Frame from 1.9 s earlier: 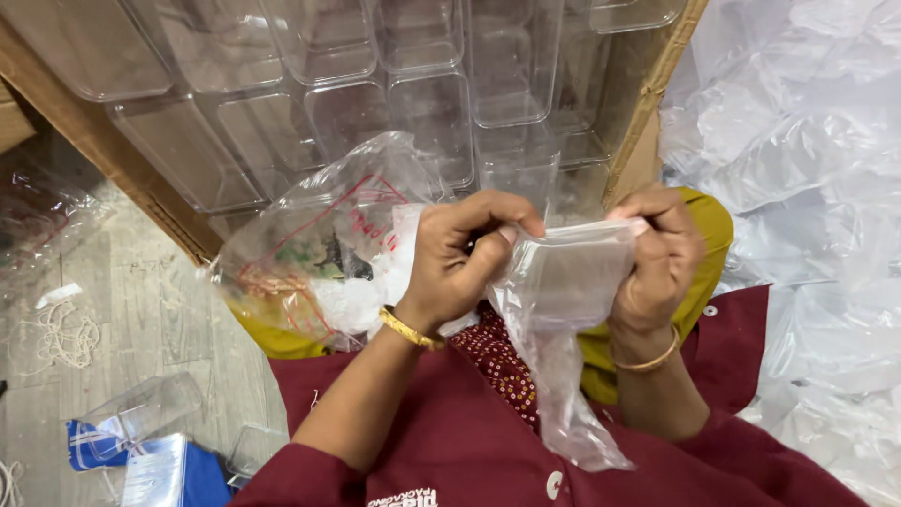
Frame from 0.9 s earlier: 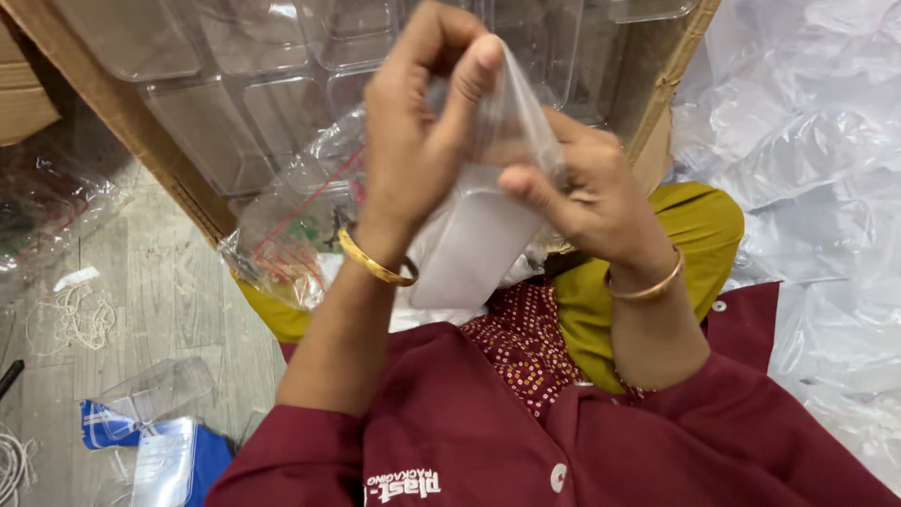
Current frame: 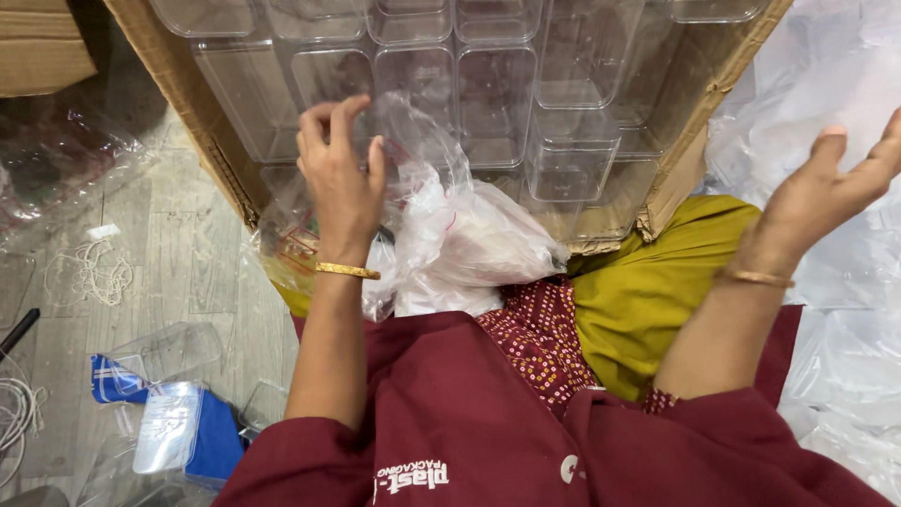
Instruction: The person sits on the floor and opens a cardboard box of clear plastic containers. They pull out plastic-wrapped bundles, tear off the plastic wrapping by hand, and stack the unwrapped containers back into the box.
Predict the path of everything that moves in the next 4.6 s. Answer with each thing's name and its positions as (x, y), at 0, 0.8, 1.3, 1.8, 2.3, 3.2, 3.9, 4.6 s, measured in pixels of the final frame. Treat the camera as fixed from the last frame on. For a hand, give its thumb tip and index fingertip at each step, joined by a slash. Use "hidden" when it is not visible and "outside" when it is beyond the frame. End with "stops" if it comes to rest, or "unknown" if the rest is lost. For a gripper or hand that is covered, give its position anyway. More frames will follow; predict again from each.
clear bag with red and green print: (317, 225) (379, 226) (363, 205) stops
thin translucent plastic bag: hidden (460, 239) (479, 257) (521, 213) (524, 256) (469, 266) (505, 278) (515, 257)
left hand: (379, 142)/(364, 100) (396, 144)/(395, 134) (495, 178)/(523, 163) (521, 189)/(531, 175) (498, 168)/(491, 134) (535, 200)/(544, 202) (526, 197)/(534, 171) (511, 195)/(509, 212)
right hand: (843, 123)/outside (479, 212)/(470, 192) (513, 245)/(519, 232) (484, 325)/(471, 311) (564, 190)/(566, 187) (473, 324)/(465, 303) (558, 206)/(553, 205) (613, 221)/(598, 240)

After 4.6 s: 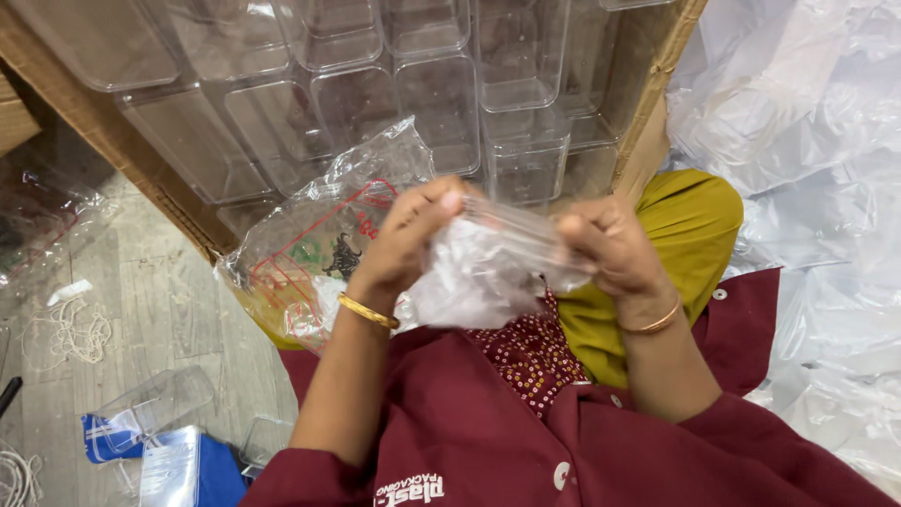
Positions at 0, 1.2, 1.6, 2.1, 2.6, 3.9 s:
thin translucent plastic bag: (486, 265) (465, 93) (465, 108) (665, 154) (809, 51) hidden
clear plastic container: hidden (463, 26) (464, 87) (678, 133) hidden hidden
thin translucent plastic bag: hidden hidden hidden hidden (478, 112) (474, 188)
left hand: (469, 206)/(471, 222) (388, 20)/(388, 0) (410, 54)/(397, 62) (423, 86)/(407, 75) (423, 137)/(407, 67) (440, 143)/(447, 144)
right hand: (576, 218)/(564, 239) outside (518, 3)/(499, 26) (769, 79)/(736, 44) (893, 37)/(890, 14) (514, 160)/(488, 161)

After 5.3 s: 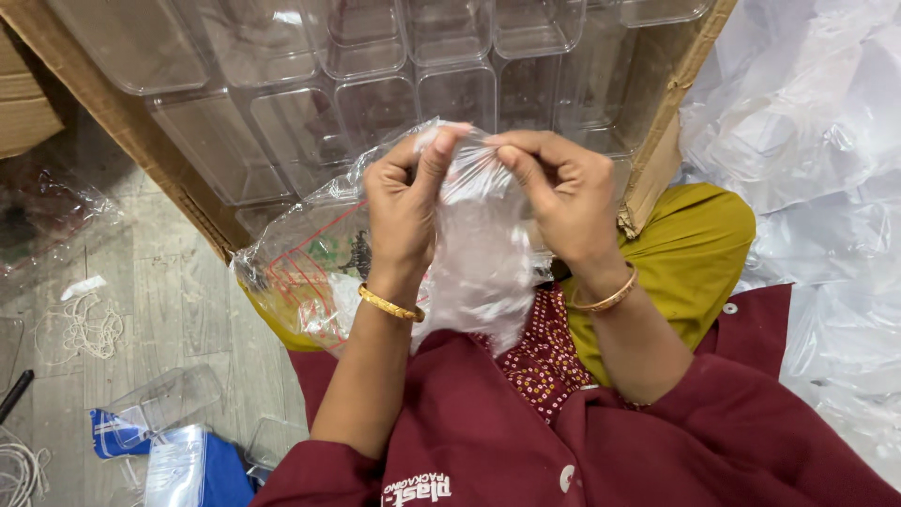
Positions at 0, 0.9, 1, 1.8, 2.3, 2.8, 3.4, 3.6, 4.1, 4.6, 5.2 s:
thin translucent plastic bag: (476, 239) (549, 83) (549, 77) (486, 182) (688, 150) (855, 70) hidden hidden hidden hidden hidden
clear plastic container: hidden outside (550, 13) (493, 136) (702, 138) hidden hidden hidden hidden hidden hidden
clear plastic lid: hidden hidden hidden hidden hidden hidden (413, 153) (508, 134) (555, 105) (563, 104) (492, 183)
clear plastic container: hidden hidden hidden hidden hidden (263, 19) (263, 19) (262, 29) (255, 69) (423, 193) (433, 180)
left hand: (448, 141)/(465, 135) outside outside (443, 55)/(438, 71) (368, 69)/(362, 52) (269, 77)/(220, 29) (330, 98)/(344, 85) (330, 75)/(310, 57) (262, 135)/(276, 124) (408, 265)/(365, 203) (456, 240)/(442, 122)

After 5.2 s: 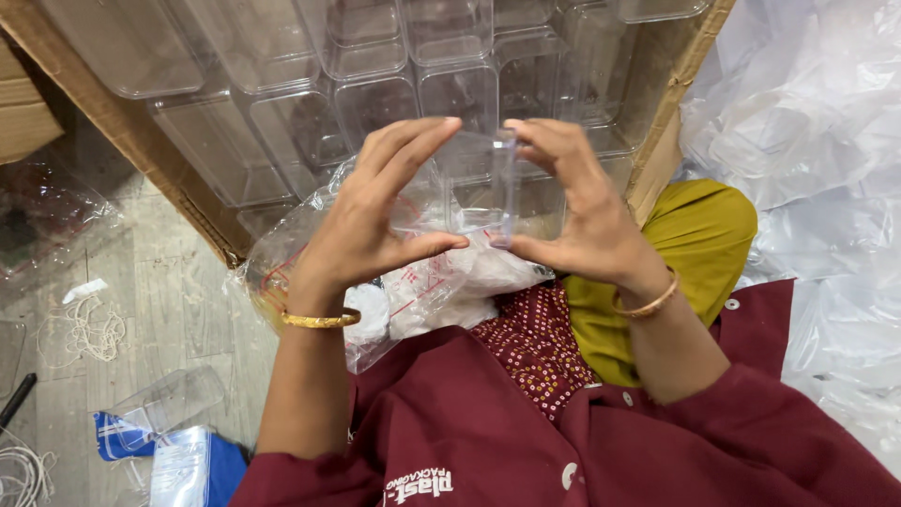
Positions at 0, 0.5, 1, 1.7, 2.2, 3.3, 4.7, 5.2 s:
clear bag with red and green print: (373, 282) (373, 282) (373, 282) (373, 282) (373, 282) (353, 255) (403, 258) (251, 379)
clear plastic lid: (504, 187) (493, 186) (493, 187) (469, 191) (460, 190) hidden hidden hidden
clear plastic container: (443, 186) (434, 184) (439, 187) (426, 191) (422, 190) hidden hidden hidden
thin translucent plastic bag: (366, 313) (366, 313) (366, 313) (366, 313) (366, 313) (366, 313) (423, 300) (503, 171)
left hand: (467, 248)/(453, 125) (471, 251)/(462, 121) (471, 258)/(469, 131) (472, 257)/(460, 137) (470, 258)/(454, 136) (351, 215)/(316, 161) (445, 171)/(434, 151) (221, 330)/(212, 317)
right hand: (504, 241)/(518, 129) (492, 238)/(492, 131) (501, 240)/(501, 133) (485, 248)/(485, 138) (479, 251)/(478, 137) unknown

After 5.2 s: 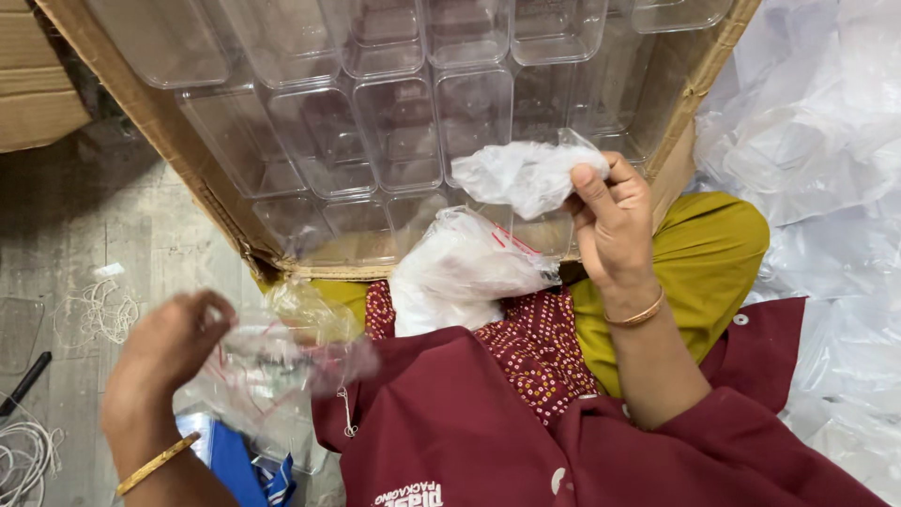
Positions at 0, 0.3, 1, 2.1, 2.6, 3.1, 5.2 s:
clear bag with red and green print: (275, 363) (140, 306) stops
thin translucent plastic bag: (528, 175) (509, 187) (501, 184) (484, 210) (545, 183) (587, 30) hidden
left hand: (242, 318)/(234, 305) (335, 264)/(324, 252) (387, 164)/(416, 178) (494, 159)/(493, 154) (484, 133)/(466, 137) outside (441, 262)/(422, 236)
right hand: (580, 170)/(577, 167) (549, 190)/(554, 164) (646, 146)/(629, 133) (541, 183)/(545, 147) (631, 86)/(623, 106) outside (796, 101)/(807, 92)

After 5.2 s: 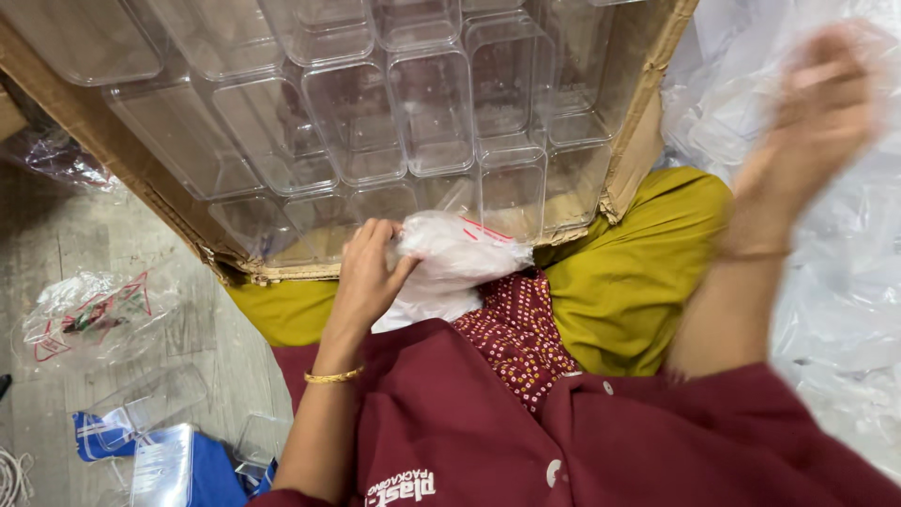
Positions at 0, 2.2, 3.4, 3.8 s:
pack of white plastic bags: (448, 265) (336, 266) stops
clear plastic lid: hidden (450, 208) (455, 213) (390, 203)
left hand: (421, 254)/(400, 229) (477, 226)/(469, 213) (469, 264)/(469, 252) (375, 182)/(366, 141)
right hand: (774, 69)/(785, 59) outside (549, 157)/(552, 119) (506, 201)/(560, 125)

